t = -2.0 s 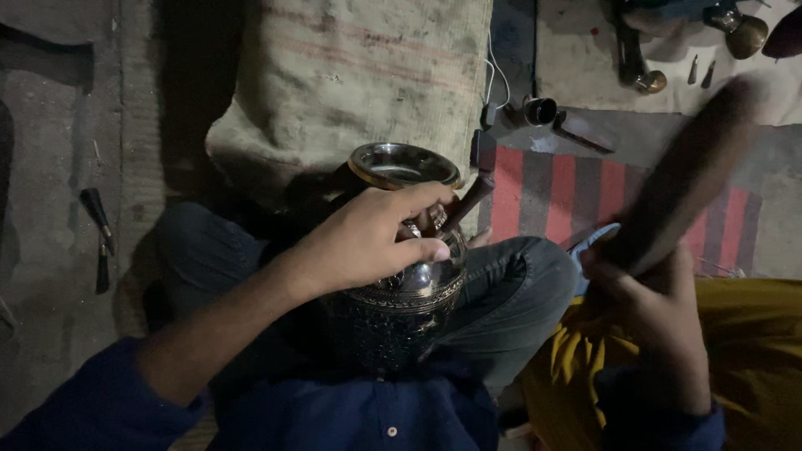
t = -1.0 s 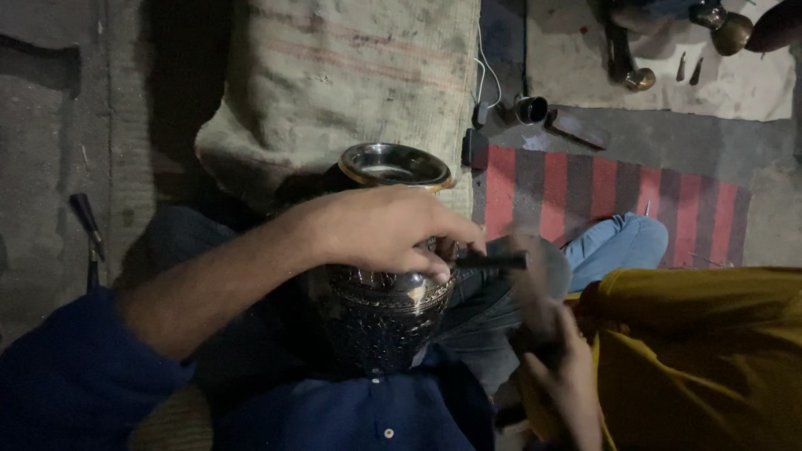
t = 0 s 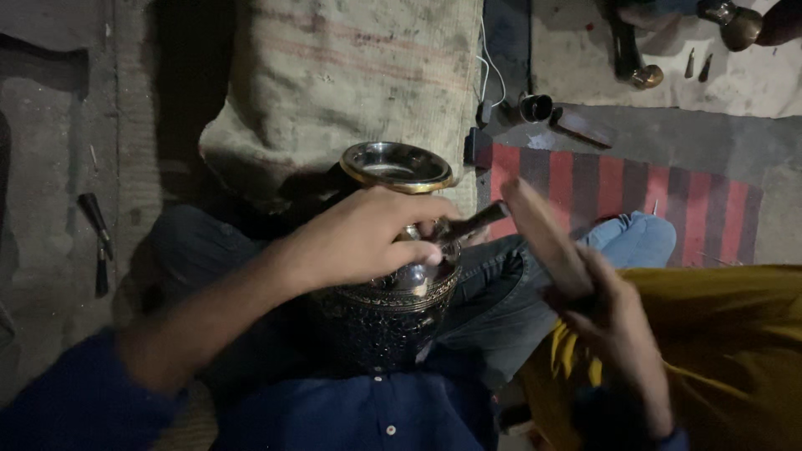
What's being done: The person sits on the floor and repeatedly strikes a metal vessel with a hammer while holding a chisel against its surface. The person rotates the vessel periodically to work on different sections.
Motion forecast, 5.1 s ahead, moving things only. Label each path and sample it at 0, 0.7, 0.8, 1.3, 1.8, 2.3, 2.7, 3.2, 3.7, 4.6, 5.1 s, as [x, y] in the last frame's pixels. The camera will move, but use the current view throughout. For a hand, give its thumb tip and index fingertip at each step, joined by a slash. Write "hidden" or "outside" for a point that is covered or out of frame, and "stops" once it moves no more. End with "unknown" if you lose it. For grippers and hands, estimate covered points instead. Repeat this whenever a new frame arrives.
dark-handled engraving chisel: [471, 223] [421, 185] [424, 184] [448, 193] [473, 219] [464, 209] [437, 191] [416, 179] [406, 181] [426, 174] [443, 183]
flat wooden mallet: [551, 248] [579, 143] [605, 115] [592, 161] [510, 267] [551, 228] [535, 175] [533, 125] [528, 151] [538, 109] [549, 154]
left hand: [436, 256]/[462, 221] [421, 236]/[417, 192] [420, 233]/[414, 194] [427, 241]/[438, 203] [438, 250]/[467, 218] [426, 243]/[453, 207] [420, 237]/[427, 197] [414, 226]/[411, 177] [409, 228]/[404, 184] [421, 222]/[423, 163] [424, 224]/[435, 173]
right hand: [562, 303]/[578, 253] [568, 219]/[570, 147] [570, 214]/[572, 144] [564, 240]/[566, 192] [529, 306]/[546, 265] [560, 280]/[580, 219] [555, 227]/[557, 172] [556, 193]/[555, 130] [554, 194]/[551, 127] [545, 179]/[539, 115] [535, 217]/[546, 150]

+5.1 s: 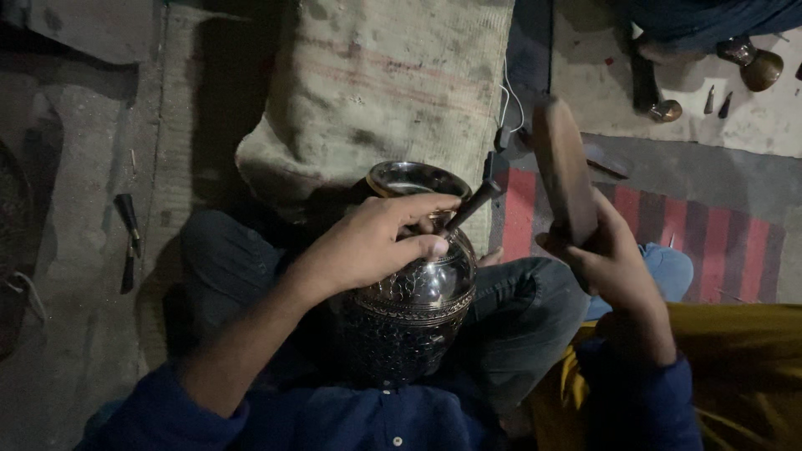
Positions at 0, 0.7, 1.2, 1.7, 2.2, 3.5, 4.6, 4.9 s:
dark-handled engraving chisel: [466, 209] [435, 195] [327, 198] [404, 221] [490, 241] [466, 215] [487, 257] [482, 250]
flat wooden mallet: [568, 185] [597, 185] [493, 269] [534, 298] [501, 294] [585, 206] [562, 276] [628, 256]
left hand: [446, 247]/[459, 199] [432, 236]/[437, 192] [351, 234]/[339, 202] [417, 280]/[423, 224] [452, 274]/[479, 236] [442, 256]/[451, 214] [444, 282]/[467, 256] [446, 283]/[472, 255]
right hand: [551, 245]/[565, 182] [569, 254]/[587, 201] [478, 278]/[467, 255] [482, 331]/[497, 294] [493, 352]/[521, 296] [563, 282]/[579, 217] [556, 322]/[582, 284] [567, 318]/[597, 266]

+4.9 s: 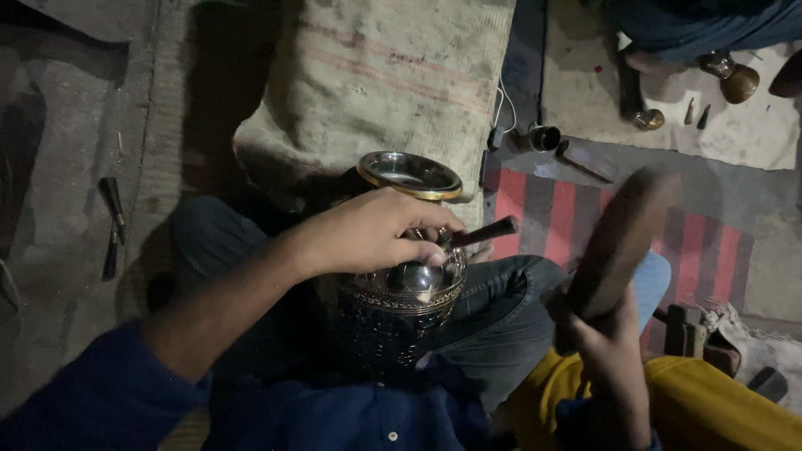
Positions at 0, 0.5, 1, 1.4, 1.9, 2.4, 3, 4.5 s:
dark-handled engraving chisel: [480, 233] [459, 212] [416, 194] [423, 196] [443, 197] [475, 241] [471, 244] [424, 213]
flat wooden mallet: [617, 248] [545, 207] [542, 108] [526, 155] [574, 190] [606, 241] [617, 247] [530, 161]
left hand: [444, 265]/[469, 239] [431, 249]/[441, 222] [419, 240]/[419, 212] [426, 239]/[426, 200] [433, 245]/[439, 206] [436, 273]/[463, 250] [437, 271]/[464, 245] [425, 257]/[427, 214]
right hand: [557, 307]/[586, 257] [550, 257]/[564, 212] [549, 211]/[546, 152] [549, 221]/[550, 158] [569, 240]/[580, 183] [554, 290]/[573, 257] [554, 302]/[568, 277] [590, 204]/[595, 157]

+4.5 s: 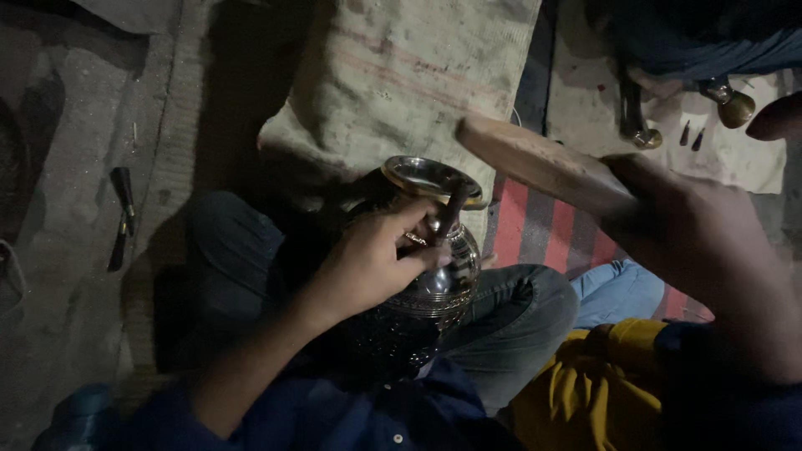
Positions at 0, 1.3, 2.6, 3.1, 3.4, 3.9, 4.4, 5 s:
dark-handled engraving chisel: [450, 215] [493, 268] [403, 247] [397, 239] [444, 232] [456, 233] [495, 271] [478, 238]
flat wooden mallet: [551, 170] [573, 290] [510, 212] [514, 184] [549, 190] [552, 223] [636, 285] [558, 296]
left hand: [449, 259]/[453, 217] [453, 287]/[485, 262] [422, 277]/[412, 256] [425, 266]/[411, 253] [449, 273]/[446, 234] [451, 275]/[452, 234] [453, 294]/[484, 270] [464, 275]/[478, 237]
right hand: [609, 215]/[616, 169] [614, 307]/[601, 292] [591, 224]/[568, 168] [597, 201]/[588, 160] [613, 239]/[636, 192] [592, 262]/[601, 215] [616, 314]/[595, 298] [544, 344]/[569, 307]

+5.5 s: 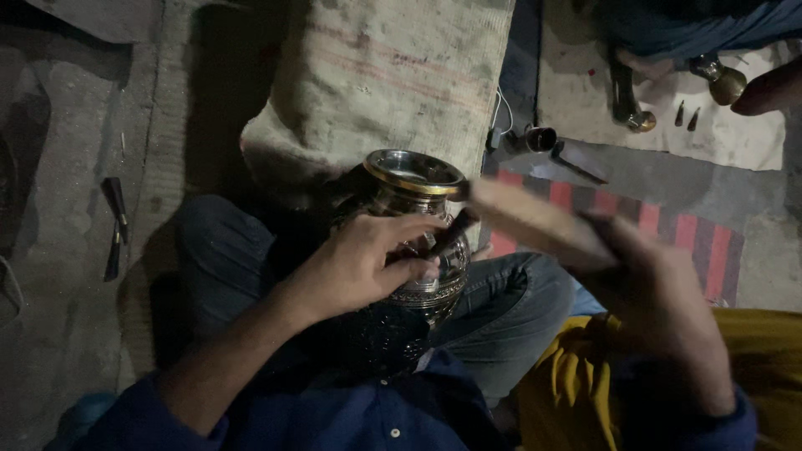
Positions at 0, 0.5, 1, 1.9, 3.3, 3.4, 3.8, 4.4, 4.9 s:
dark-handled engraving chisel: [451, 233] [441, 239] [409, 233] [305, 160] [504, 279] [503, 285] [506, 290] [500, 265] [428, 226]
flat wooden mallet: [546, 228] [673, 139] [572, 184] [565, 249] [501, 322] [505, 327] [620, 357] [637, 293] [528, 251]
left hand: [442, 270]/[451, 227] [430, 275]/[438, 231] [424, 270]/[412, 239] [352, 185]/[335, 154] [467, 298]/[504, 279] [465, 298]/[509, 281] [466, 296]/[505, 285] [468, 289]/[494, 260] [443, 261]/[432, 224]
right hand: [607, 230]/[599, 208] [588, 248]/[595, 201] [600, 236]/[604, 173] [522, 311]/[535, 259] [494, 367]/[523, 311] [501, 369]/[528, 314] [530, 364]/[580, 339] [622, 319]/[599, 294] [563, 302]/[566, 242]

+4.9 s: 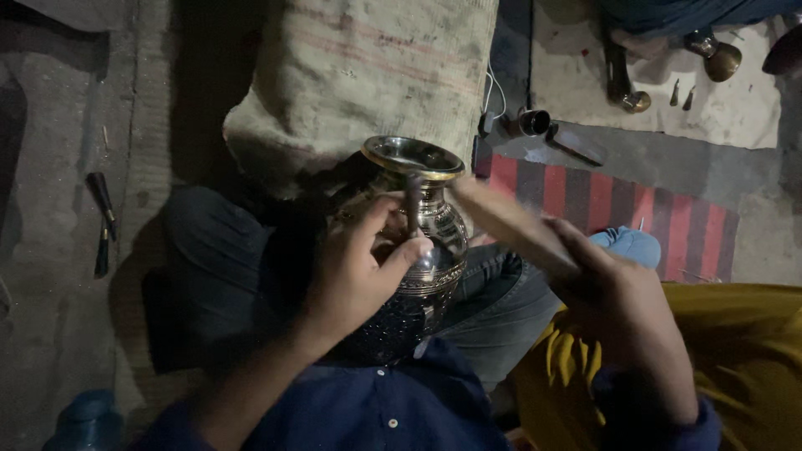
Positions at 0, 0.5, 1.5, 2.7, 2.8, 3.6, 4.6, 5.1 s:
dark-handled engraving chisel: [414, 208] [404, 229] [473, 234] [497, 248] [496, 253] [454, 183] [437, 192] [472, 209]
flat wooden mallet: [520, 233] [511, 195] [552, 221] [611, 295] [570, 323] [547, 243] [527, 144] [599, 200]
left hand: [431, 244]/[418, 206] [427, 250]/[412, 226] [447, 270]/[454, 244] [459, 266]/[493, 242] [456, 267]/[491, 251] [454, 223]/[458, 178] [441, 233]/[443, 184] [455, 248]/[473, 208]
right hand: [557, 284]/[559, 222] [575, 219]/[563, 158] [585, 273]/[591, 210] [535, 325]/[584, 293] [535, 325]/[583, 302] [540, 296]/[562, 249] [560, 198]/[561, 141] [563, 261]/[578, 215]

